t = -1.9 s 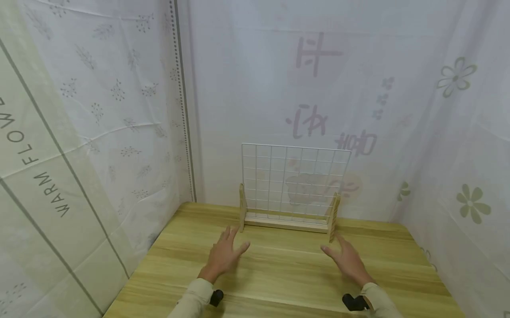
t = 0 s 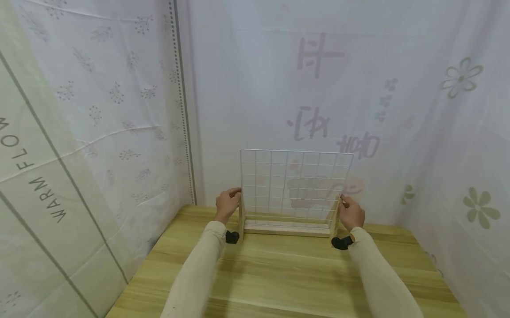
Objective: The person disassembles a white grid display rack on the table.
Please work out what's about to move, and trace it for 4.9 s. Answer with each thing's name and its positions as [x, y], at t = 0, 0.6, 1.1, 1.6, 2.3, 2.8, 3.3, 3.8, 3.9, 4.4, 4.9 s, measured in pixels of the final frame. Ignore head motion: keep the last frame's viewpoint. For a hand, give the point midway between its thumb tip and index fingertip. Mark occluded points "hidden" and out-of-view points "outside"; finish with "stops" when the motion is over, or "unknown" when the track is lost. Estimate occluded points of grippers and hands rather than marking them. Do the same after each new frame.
white wire grid panel: [293, 190] [286, 197] [279, 207] [272, 214] [269, 214] [269, 215] [269, 215] [269, 212] [268, 209] [269, 197] [268, 186]
wooden rack stand: [287, 229] [283, 238] [277, 245] [274, 251] stops
left hand: [235, 191] [229, 208] [222, 228] [220, 244] stops
right hand: [338, 199] [332, 199] [319, 196] [309, 195] [303, 205] [283, 212] [276, 213] [275, 209] [275, 207] [276, 198] [277, 186]

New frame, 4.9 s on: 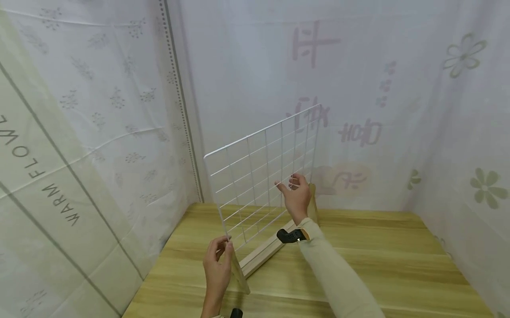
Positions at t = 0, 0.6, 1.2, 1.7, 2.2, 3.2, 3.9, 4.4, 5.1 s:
white wire grid panel: [270, 179] [272, 159] [329, 156] [362, 176] [361, 196] [360, 235] [361, 242] [358, 248] [356, 257]
left hand: [225, 242] [226, 241] [226, 241] [225, 242] [225, 242] [227, 245] [240, 264] [259, 275] [275, 272]
right hand: [279, 179] [284, 162] [338, 164] [370, 184] [371, 203] [373, 242] [377, 258] [374, 263] [369, 269]

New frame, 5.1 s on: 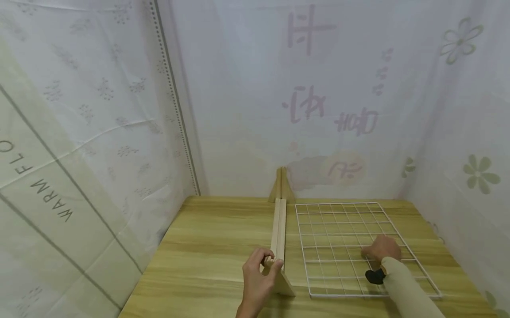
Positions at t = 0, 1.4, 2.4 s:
right hand: [367, 256] [358, 260] [358, 263]

